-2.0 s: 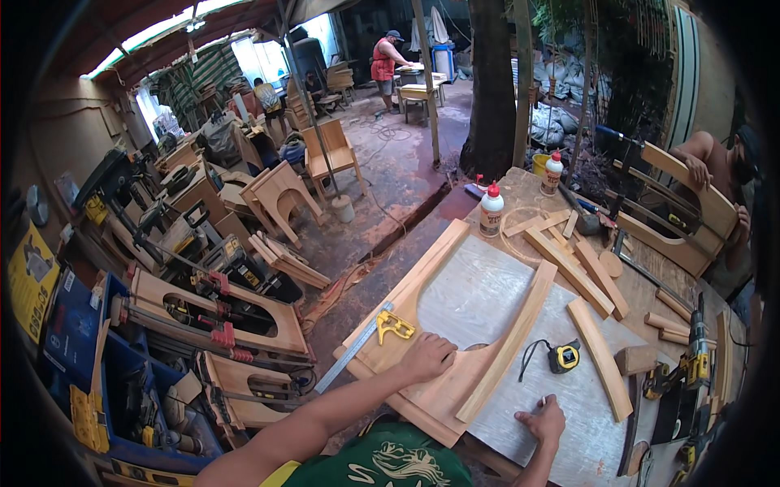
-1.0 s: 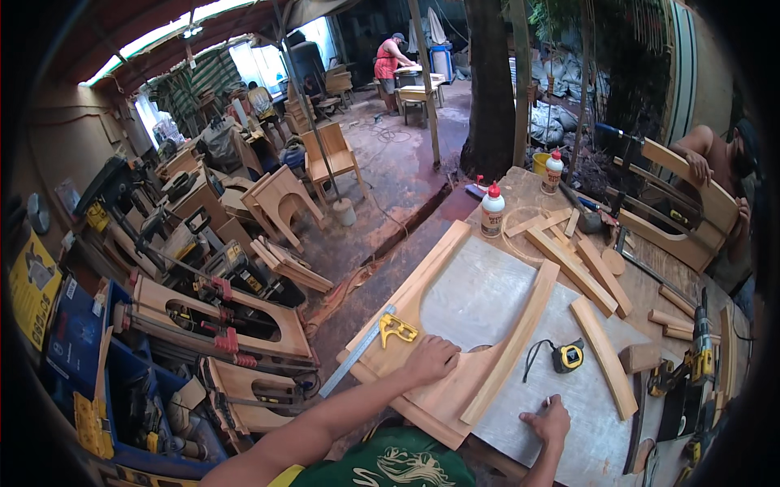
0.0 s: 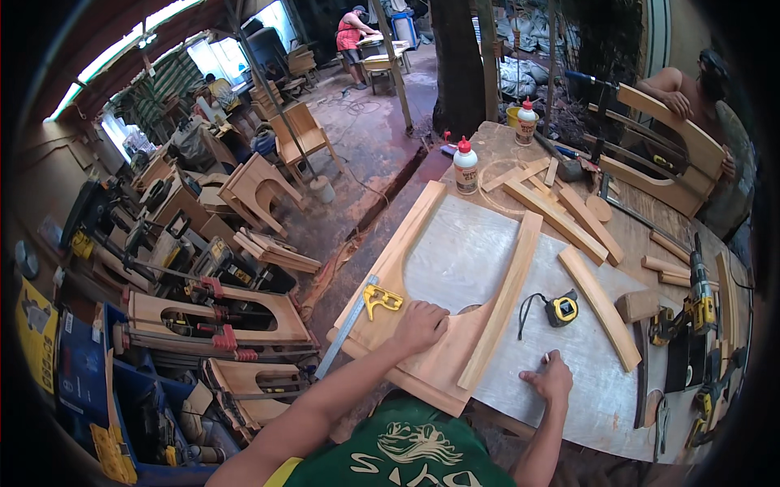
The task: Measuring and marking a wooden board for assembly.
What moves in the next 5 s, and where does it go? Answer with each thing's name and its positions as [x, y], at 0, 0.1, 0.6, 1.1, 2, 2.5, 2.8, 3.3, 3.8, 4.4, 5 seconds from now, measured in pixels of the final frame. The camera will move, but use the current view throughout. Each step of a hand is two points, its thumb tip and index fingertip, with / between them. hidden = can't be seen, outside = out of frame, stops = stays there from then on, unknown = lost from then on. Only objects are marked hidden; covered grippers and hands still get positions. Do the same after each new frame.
pencil: [546, 358] [546, 358] [539, 364] [479, 394] [477, 392] [477, 389] [478, 395] [464, 392] [464, 393] [463, 391] hidden
left hand: [446, 319]/[446, 313] [446, 319]/[445, 313] [442, 315]/[441, 305] [512, 308]/[494, 287] [512, 312]/[500, 293] [517, 305]/[502, 264] [519, 296]/[510, 265] [512, 302]/[501, 257] [511, 303]/[501, 259] [510, 297]/[501, 257] [516, 291]/[506, 261]
right hand: [523, 376]/[549, 360] [523, 376]/[549, 360] [519, 378]/[542, 367] [453, 397]/[485, 386] [457, 385]/[478, 378] [457, 384]/[479, 376] [459, 390]/[481, 382] [456, 389]/[475, 381] [456, 390]/[473, 386] [452, 388]/[470, 384] [455, 394]/[476, 387]

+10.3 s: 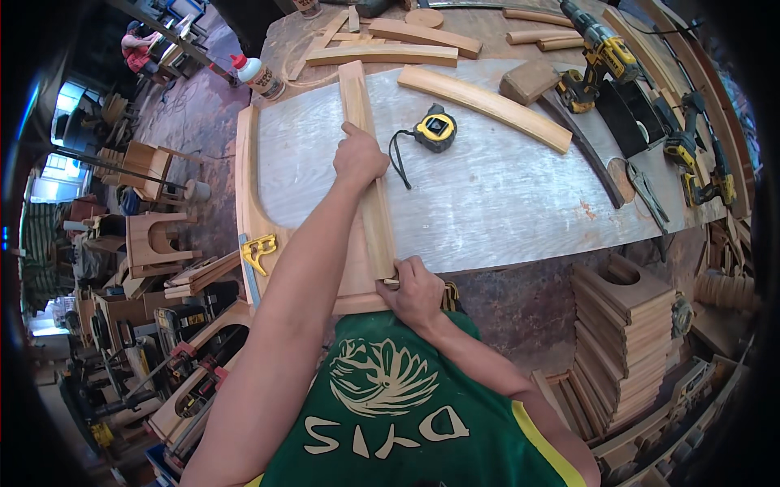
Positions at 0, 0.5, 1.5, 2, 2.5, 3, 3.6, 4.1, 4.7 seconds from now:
long wooden strip: [369, 169] [370, 165] [355, 170] [366, 164] [362, 166] [364, 166] [354, 182] [354, 182] [427, 150]
yellow combination square: [249, 255] [249, 255] [249, 255] [249, 255] [249, 255] [249, 255] [249, 255] [259, 255] [317, 267]
pencil: [392, 281] [400, 278] [351, 310] hidden hidden hidden [499, 316] hidden hidden
left hand: [382, 157]/[343, 128] [395, 150]/[354, 104] [414, 140]/[385, 99] [412, 141]/[384, 101] [409, 142]/[383, 100] [403, 147]/[385, 101] [394, 211]/[355, 169] [276, 309]/[250, 307] [318, 338]/[307, 332]
right hand: [380, 281]/[395, 267] [385, 277]/[400, 261] [345, 285]/[349, 267] [360, 255]/[361, 243] [359, 275]/[364, 275] [363, 277]/[364, 265] [516, 320]/[516, 324] [386, 233]/[408, 210] [454, 188]/[467, 168]

